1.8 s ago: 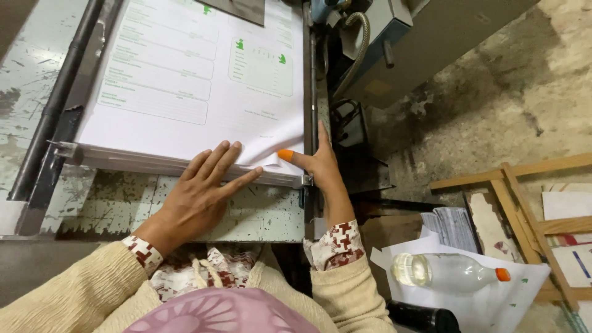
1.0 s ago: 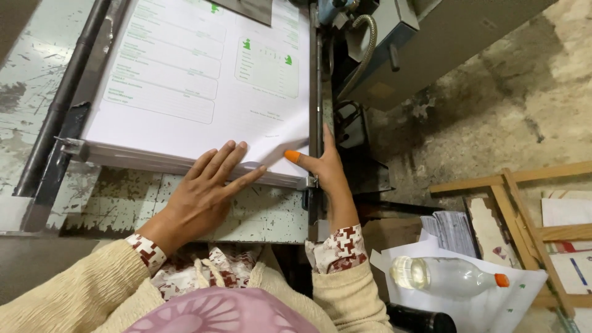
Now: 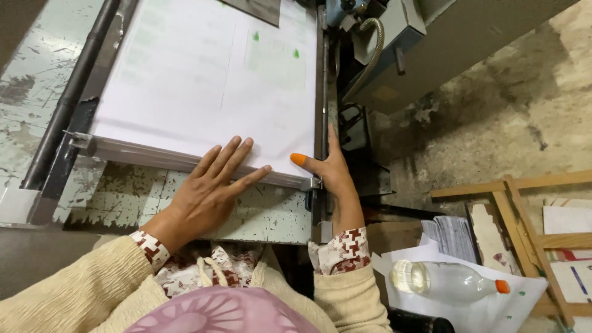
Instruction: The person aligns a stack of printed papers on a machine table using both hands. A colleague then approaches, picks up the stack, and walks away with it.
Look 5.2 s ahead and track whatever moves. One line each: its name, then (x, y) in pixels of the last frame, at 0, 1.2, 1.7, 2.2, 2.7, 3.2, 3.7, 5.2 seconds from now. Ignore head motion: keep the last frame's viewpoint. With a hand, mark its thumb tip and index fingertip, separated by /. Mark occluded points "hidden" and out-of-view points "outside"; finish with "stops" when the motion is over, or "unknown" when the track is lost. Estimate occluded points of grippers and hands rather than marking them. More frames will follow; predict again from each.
stack of white sheets with green print: (217, 76) (216, 75) (227, 74) (231, 77) (239, 83) (239, 76) (240, 71) (240, 71)
left hand: (229, 192)/(267, 168) (228, 187)/(270, 171) (232, 190)/(271, 171) (225, 198)/(267, 174) (224, 197)/(264, 179) (221, 199)/(259, 187) (232, 192)/(246, 160) (233, 193)/(244, 163)
right hand: (289, 157)/(331, 122) (288, 158)/(331, 123) (281, 150)/(329, 119) (281, 156)/(330, 121) (294, 160)/(331, 126) (284, 180)/(309, 143) (226, 201)/(225, 168) (220, 191)/(220, 167)

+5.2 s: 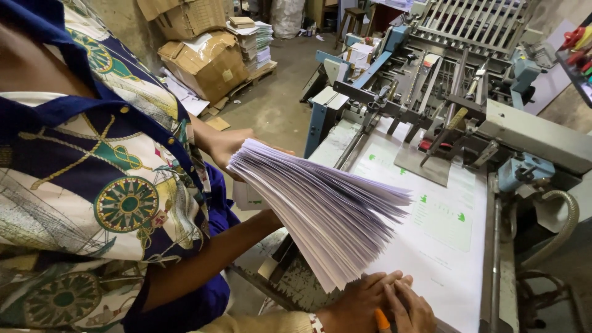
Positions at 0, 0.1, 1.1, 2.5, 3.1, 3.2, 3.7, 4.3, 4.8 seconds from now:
left hand: (396, 312)/(410, 288) (394, 307)/(411, 286) (400, 318)/(413, 293) stops
right hand: (382, 307)/(387, 285) (387, 308)/(387, 287) (390, 311)/(391, 288) (385, 310)/(392, 287) (395, 309)/(392, 289) (392, 311)/(391, 289) (389, 312)/(391, 289) (394, 309)/(393, 289) (386, 314)/(393, 290)

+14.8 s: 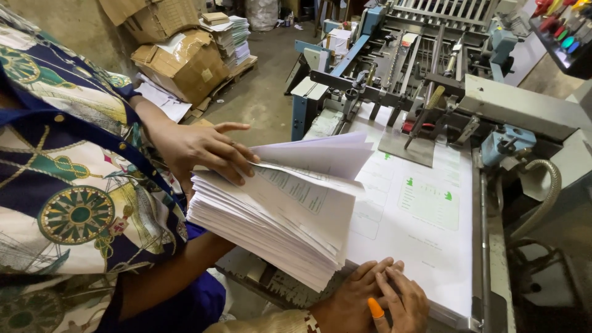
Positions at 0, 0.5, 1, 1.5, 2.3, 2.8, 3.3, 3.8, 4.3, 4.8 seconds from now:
left hand: (395, 302)/(407, 278) (393, 306)/(408, 281) (394, 309)/(408, 285) (393, 307)/(406, 279) (391, 311)/(406, 281) (390, 315)/(406, 286) stops

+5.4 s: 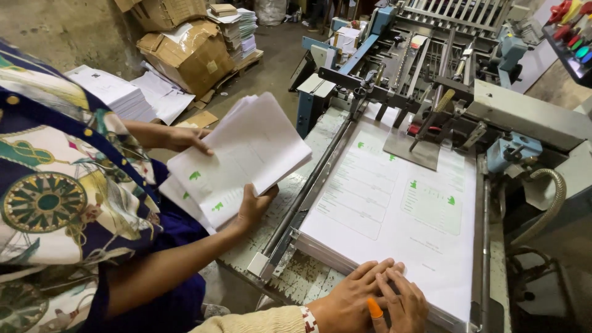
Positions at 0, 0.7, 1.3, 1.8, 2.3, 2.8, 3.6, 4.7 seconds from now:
left hand: (389, 315)/(408, 289) (390, 315)/(409, 289) (385, 321)/(403, 287) (387, 322)/(403, 287) (384, 324)/(403, 290) (384, 322)/(404, 289) (380, 319)/(403, 297) (387, 325)/(416, 302)
right hand: (374, 308)/(379, 277) (375, 308)/(380, 278) (372, 306)/(378, 277) (374, 305)/(379, 277) (374, 306)/(380, 276) (373, 306)/(379, 277) (418, 320)/(412, 254) (356, 313)/(359, 285)

